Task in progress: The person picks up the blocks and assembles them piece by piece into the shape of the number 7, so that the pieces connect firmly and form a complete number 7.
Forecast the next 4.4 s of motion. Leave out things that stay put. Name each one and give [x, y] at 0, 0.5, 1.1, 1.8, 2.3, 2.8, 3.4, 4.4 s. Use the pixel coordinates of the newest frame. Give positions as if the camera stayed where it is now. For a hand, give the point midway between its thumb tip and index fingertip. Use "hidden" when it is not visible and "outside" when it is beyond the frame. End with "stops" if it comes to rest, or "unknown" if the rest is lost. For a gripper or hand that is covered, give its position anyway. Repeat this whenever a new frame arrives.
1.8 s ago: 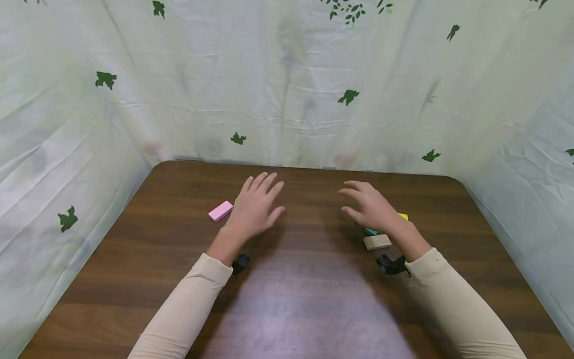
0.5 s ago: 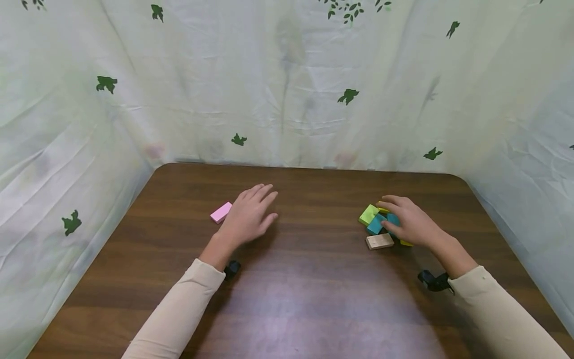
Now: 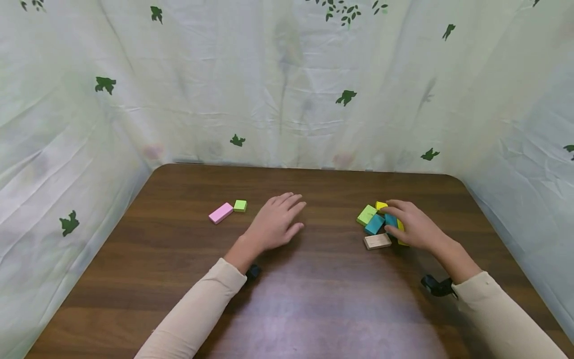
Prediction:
natural wood block: [378, 241] [378, 241] [378, 241] [381, 241] [370, 247] [370, 244] [370, 243] [321, 239]
teal block: [391, 221] [391, 221] [391, 221] [391, 221] [390, 228] [386, 228] stops
left hand: [296, 213] [348, 239] [368, 254] [366, 258] [360, 250] [361, 244] [361, 243] [312, 239]
right hand: [374, 220] [380, 223] stops

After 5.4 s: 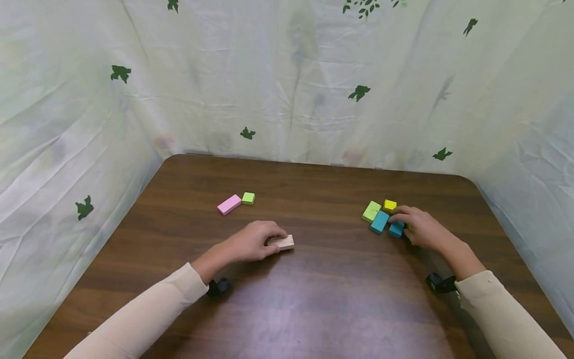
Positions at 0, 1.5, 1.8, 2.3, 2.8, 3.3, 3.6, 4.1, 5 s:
natural wood block: [283, 242] [275, 250] [280, 252] [287, 254] stops
teal block: [397, 228] [398, 229] [397, 228] [397, 228] [397, 228] [398, 226] [399, 221] [387, 209] [343, 205]
left hand: [276, 243] [268, 253] [273, 254] [280, 255] stops
right hand: [389, 226] [389, 226] [388, 226] [389, 227] [388, 228] [388, 228] [389, 223] [376, 211] [334, 204]

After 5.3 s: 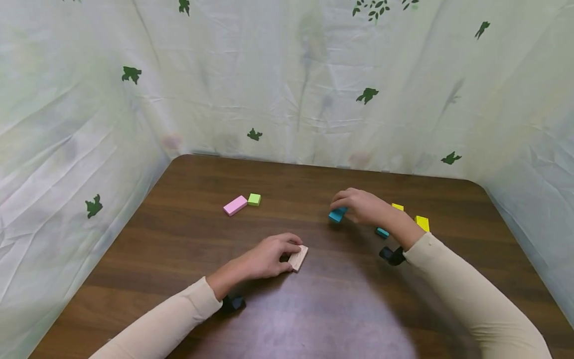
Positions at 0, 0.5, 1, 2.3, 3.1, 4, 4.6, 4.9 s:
teal block: [338, 213] [319, 228] [311, 237] stops
right hand: [329, 213] [310, 225] [300, 235] [300, 236] [310, 231] [329, 229] [357, 209] [369, 201]

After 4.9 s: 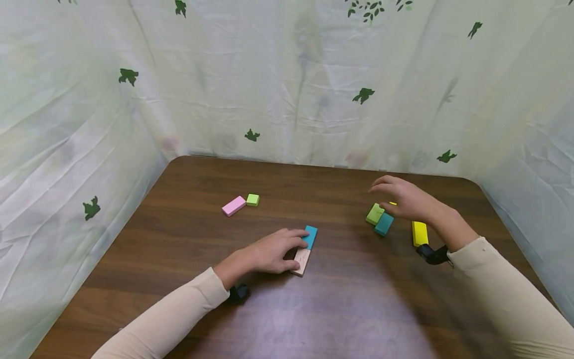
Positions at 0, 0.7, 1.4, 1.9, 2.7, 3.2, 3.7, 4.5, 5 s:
teal block: [384, 224] [384, 224] [383, 228] [382, 232] [382, 233] [381, 229] [380, 221] [370, 211] [358, 209]
right hand: [366, 200] [381, 213] [379, 229] [373, 233] [370, 233] [370, 229] [369, 220] [358, 211] [348, 208]

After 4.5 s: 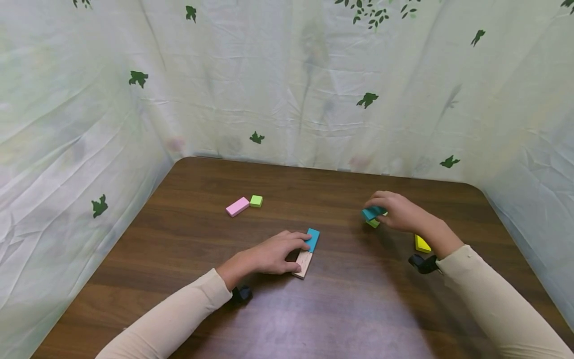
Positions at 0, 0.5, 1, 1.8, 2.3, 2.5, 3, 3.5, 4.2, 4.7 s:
teal block: [373, 212] [361, 210] [352, 207] [328, 216] [321, 220] stops
right hand: [361, 214] [351, 210] [343, 207] [319, 214] [312, 219] [311, 221] [308, 221] [309, 221] [312, 218] [313, 222]

